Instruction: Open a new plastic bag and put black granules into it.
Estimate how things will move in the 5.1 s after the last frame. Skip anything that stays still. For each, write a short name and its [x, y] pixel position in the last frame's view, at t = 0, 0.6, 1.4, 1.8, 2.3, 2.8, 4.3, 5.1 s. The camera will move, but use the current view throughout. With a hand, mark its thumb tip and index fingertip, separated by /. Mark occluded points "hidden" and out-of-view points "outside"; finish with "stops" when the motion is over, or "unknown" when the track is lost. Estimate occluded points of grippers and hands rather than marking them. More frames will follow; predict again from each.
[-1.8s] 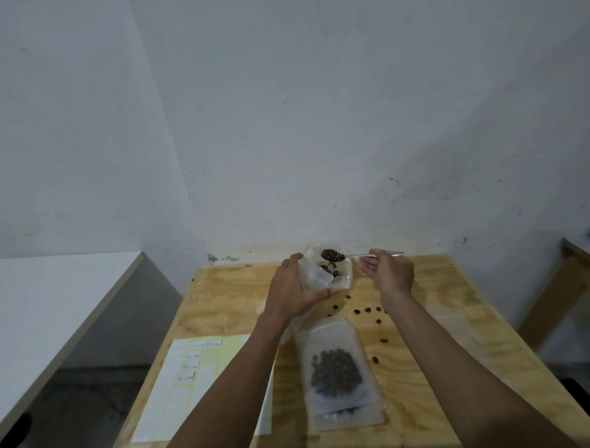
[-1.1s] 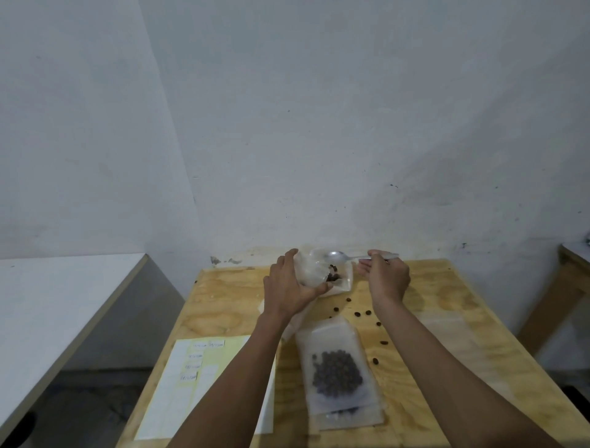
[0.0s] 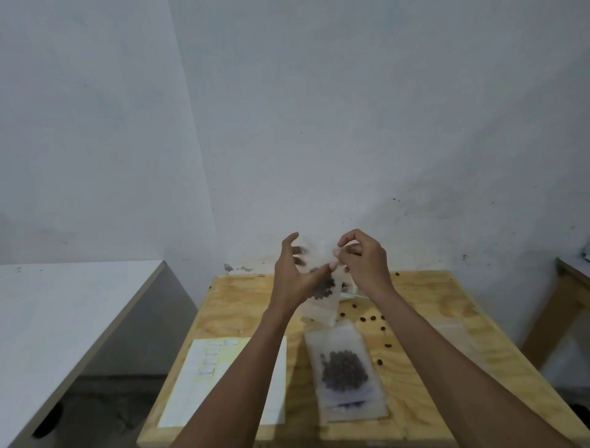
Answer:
translucent zip bag: [320, 282] [322, 297] [329, 302] [341, 340] [338, 362] stops
translucent zip bag: [458, 344] [458, 344] [458, 344] [458, 344] [458, 344] [458, 344] [430, 289] [353, 303]
left hand: [334, 264]/[301, 236] [322, 253]/[316, 251] [308, 264]/[309, 266] [311, 306]/[311, 295] [320, 330]/[309, 309] [398, 315]/[392, 306] [395, 265]/[399, 256] [348, 275]/[359, 262]
right hand: [338, 251]/[341, 248] [327, 254]/[328, 250] [343, 265]/[332, 255] [345, 299]/[332, 290] [336, 317]/[346, 301] [430, 305]/[435, 299] [409, 255]/[410, 261] [368, 277]/[358, 266]

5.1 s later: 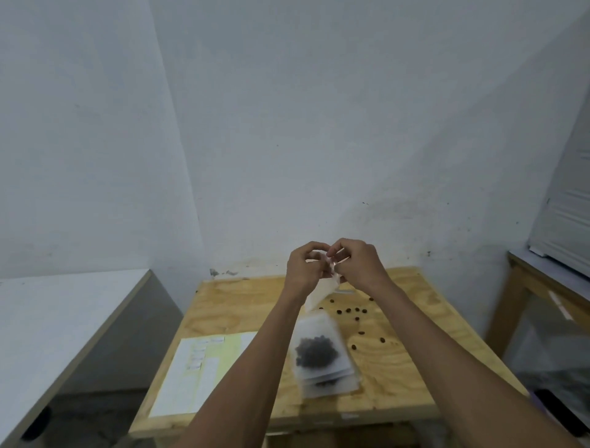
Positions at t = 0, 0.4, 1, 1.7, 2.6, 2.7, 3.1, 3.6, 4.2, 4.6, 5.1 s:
metal spoon: [342, 292] [342, 292] [342, 292] [342, 292] [332, 289] [330, 285] [330, 271] [333, 272] [335, 281] [336, 273] [328, 268]
translucent zip bag: [323, 287] [322, 280] [322, 281] [294, 265] [295, 290] [297, 289] [299, 288] [297, 287] [306, 277] [295, 293] [296, 293]
left hand: [322, 268]/[331, 256] [318, 266]/[323, 259] [314, 268]/[318, 258] [319, 265]/[286, 226] [320, 286]/[299, 266] [321, 284]/[300, 264] [325, 285]/[304, 268] [321, 286]/[301, 267] [327, 277]/[308, 257] [317, 294]/[294, 267] [321, 289]/[296, 266]
right hand: [338, 269]/[330, 260] [334, 265]/[322, 259] [340, 260]/[331, 246] [317, 249]/[313, 239] [345, 290]/[340, 291] [341, 285]/[336, 284] [331, 271]/[328, 270] [343, 273]/[340, 270] [340, 281]/[337, 282] [350, 273]/[346, 273] [338, 260]/[332, 264]

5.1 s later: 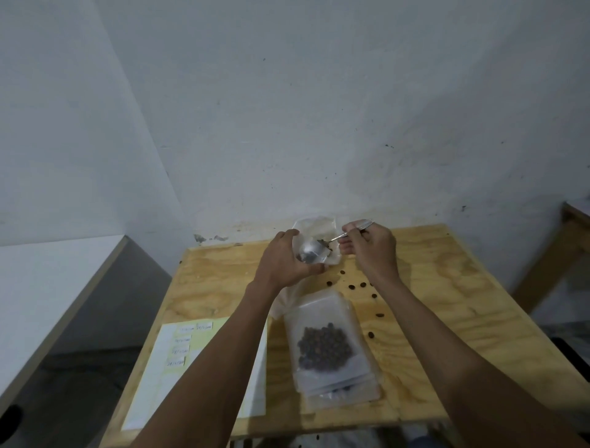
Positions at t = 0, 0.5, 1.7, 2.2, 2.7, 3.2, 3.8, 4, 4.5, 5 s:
metal spoon: [338, 237] [350, 242] [356, 247] [361, 245] [355, 232] [370, 246] [360, 250] [362, 253] [363, 246] [344, 236]
translucent zip bag: [297, 278] [303, 268] [300, 273] [296, 278] [298, 279] [299, 278] [321, 258] [324, 258] [293, 276] [295, 280]
left hand: [330, 265]/[297, 231] [333, 252]/[304, 225] [331, 267]/[306, 231] [323, 268]/[303, 238] [331, 267]/[303, 233] [332, 261]/[303, 234] [354, 243]/[333, 217] [356, 240]/[337, 217] [321, 262]/[301, 231] [327, 266]/[302, 233]
right hand: [352, 226]/[345, 232] [358, 243]/[352, 239] [372, 249]/[369, 246] [379, 250]/[374, 244] [374, 229]/[363, 229] [384, 236]/[375, 242] [372, 247]/[362, 248] [374, 252]/[363, 250] [378, 248]/[370, 245] [362, 228]/[350, 231]

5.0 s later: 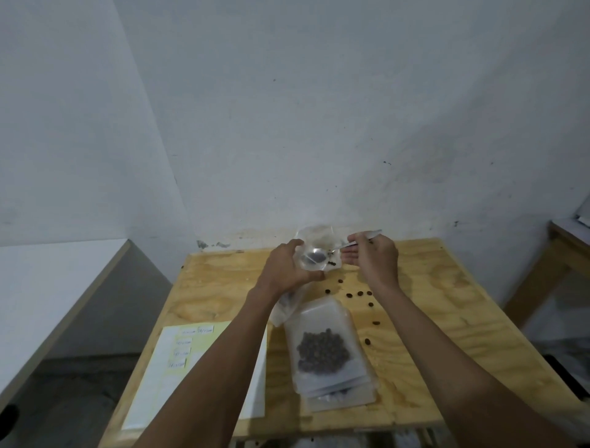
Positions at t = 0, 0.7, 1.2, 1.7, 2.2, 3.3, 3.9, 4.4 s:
metal spoon: [343, 246] [345, 255] [351, 265] [352, 254] [342, 243] [349, 259] [354, 263] [359, 241]
translucent zip bag: [295, 286] [295, 273] [309, 261] [290, 281] [293, 287] [303, 256] [296, 265] [289, 287]
left hand: [327, 274]/[303, 241] [323, 253]/[310, 241] [329, 238]/[321, 232] [319, 268]/[301, 237] [324, 277]/[300, 242] [330, 237]/[318, 240] [317, 241]/[314, 238] [320, 280]/[304, 243]
right hand: [361, 238]/[349, 241] [355, 253]/[349, 251] [363, 263]/[355, 262] [369, 255]/[362, 253] [359, 235]/[348, 239] [363, 255]/[354, 255] [365, 262]/[358, 259] [374, 242]/[366, 240]

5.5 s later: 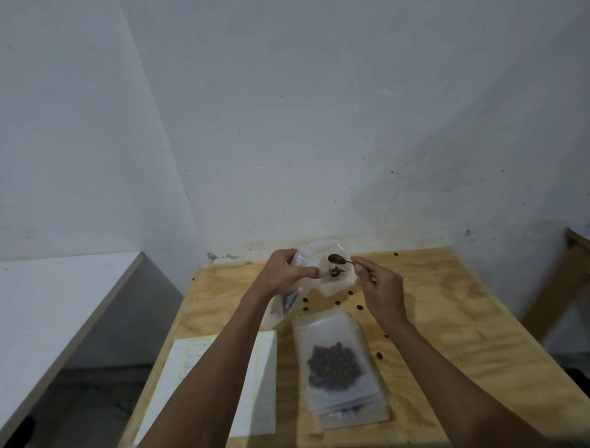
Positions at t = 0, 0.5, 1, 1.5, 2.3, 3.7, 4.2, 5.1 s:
metal spoon: [351, 262] [357, 274] [362, 277] [371, 272] [360, 252] [367, 274] [374, 263] [379, 247]
translucent zip bag: [289, 295] [302, 271] [320, 260] [300, 289] [301, 302] [319, 262] [298, 295] [297, 277]
left hand: [322, 273]/[310, 270] [329, 251]/[317, 255] [344, 235]/[335, 236] [333, 274]/[323, 258] [333, 284]/[318, 261] [344, 243]/[334, 243] [329, 281]/[316, 252] [316, 254]/[289, 231]
right hand: [359, 265]/[355, 257] [372, 271]/[362, 269] [373, 278]/[365, 277] [384, 278]/[380, 272] [378, 247]/[365, 249] [375, 274]/[371, 272] [391, 266]/[383, 263] [395, 245]/[395, 244]

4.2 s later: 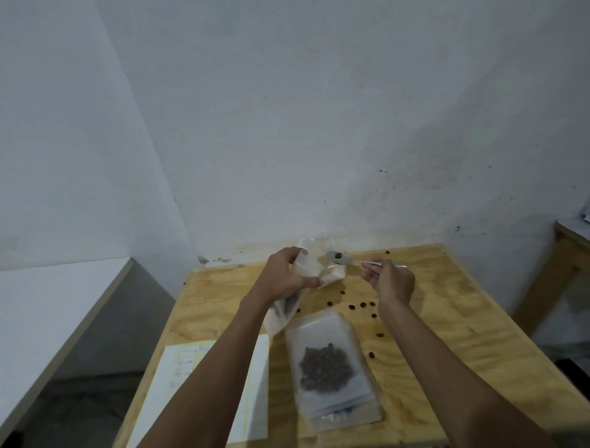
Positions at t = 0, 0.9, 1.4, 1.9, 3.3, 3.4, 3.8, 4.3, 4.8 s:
metal spoon: [365, 262] [369, 246] [366, 275] [363, 278] hidden hidden [369, 313] hidden hidden
translucent zip bag: [289, 297] [287, 280] [293, 273] [303, 273] [312, 301] [314, 301] [310, 310] [302, 311] [295, 315]
left hand: [320, 282]/[307, 253] [305, 255]/[278, 233] [312, 245]/[280, 220] [325, 251]/[290, 221] [298, 257]/[289, 254] [294, 263]/[287, 258] [274, 265]/[279, 263] [290, 265]/[267, 257] [255, 263]/[247, 248]
right hand: [381, 265]/[374, 262] [385, 244]/[385, 243] [388, 273]/[379, 280] [376, 279]/[369, 279] [307, 252]/[308, 247] [310, 254]/[311, 247] [325, 263]/[309, 245] [295, 259]/[291, 238] [289, 263]/[287, 222]

